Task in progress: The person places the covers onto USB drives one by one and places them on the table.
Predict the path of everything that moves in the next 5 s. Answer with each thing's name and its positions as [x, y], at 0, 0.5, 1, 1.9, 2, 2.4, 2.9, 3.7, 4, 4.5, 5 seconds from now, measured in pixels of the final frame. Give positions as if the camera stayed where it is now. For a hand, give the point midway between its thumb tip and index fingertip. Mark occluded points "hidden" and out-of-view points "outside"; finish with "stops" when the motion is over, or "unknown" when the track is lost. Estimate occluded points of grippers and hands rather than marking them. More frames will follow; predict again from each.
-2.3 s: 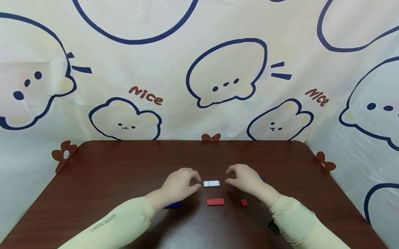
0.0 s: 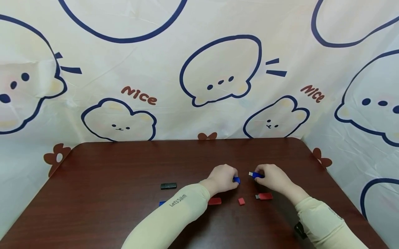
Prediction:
blue USB drive: [256, 175] [253, 171] [253, 174] [251, 174] [250, 174] [249, 175] [248, 175] stops
right hand: [251, 178] [249, 172] [248, 172] [246, 171] [245, 171] [244, 172] [243, 173] stops

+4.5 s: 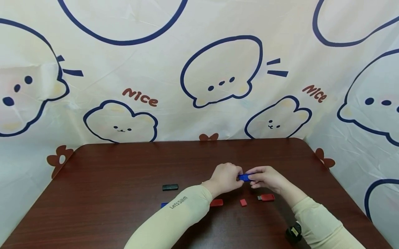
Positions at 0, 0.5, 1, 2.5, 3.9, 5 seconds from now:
left hand: [238, 180] [238, 179] [238, 179] [239, 179] [235, 171] [235, 169]

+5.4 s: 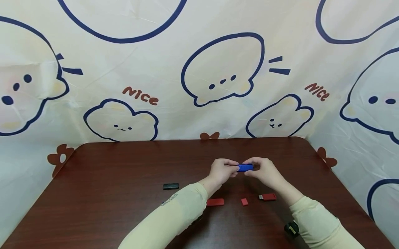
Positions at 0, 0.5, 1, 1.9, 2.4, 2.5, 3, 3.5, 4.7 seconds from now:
blue USB cap: [240, 168] [239, 171] [241, 172] [243, 179] stops
blue USB drive: [247, 167] [247, 171] [249, 172] [250, 178] [249, 181] stops
left hand: [235, 166] [237, 172] [239, 173] [238, 180] [238, 183] [238, 183] [238, 183] [238, 182] [240, 205]
right hand: [240, 168] [241, 171] [243, 174] [245, 179] [245, 181] [244, 181] [245, 182] [246, 180] [264, 199]

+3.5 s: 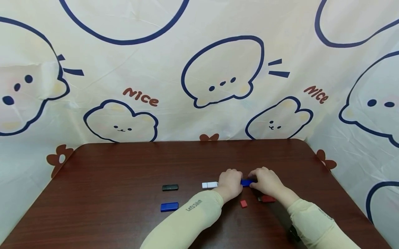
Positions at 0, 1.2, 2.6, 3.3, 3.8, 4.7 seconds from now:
red USB cap: [244, 204] hidden [246, 197] stops
left hand: [237, 184] [240, 207] [245, 199] stops
right hand: [246, 182] [264, 201] [258, 199] [257, 199] stops

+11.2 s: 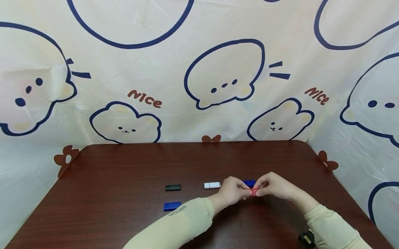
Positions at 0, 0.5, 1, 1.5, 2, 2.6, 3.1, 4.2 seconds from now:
red USB cap: [252, 192] [252, 192] [249, 191] [247, 191] [249, 192] [249, 197] stops
left hand: [247, 193] [247, 194] [245, 192] [245, 193] [247, 194] [247, 199] stops
right hand: [250, 194] [250, 194] [248, 192] [249, 194] [251, 195] [251, 200] stops

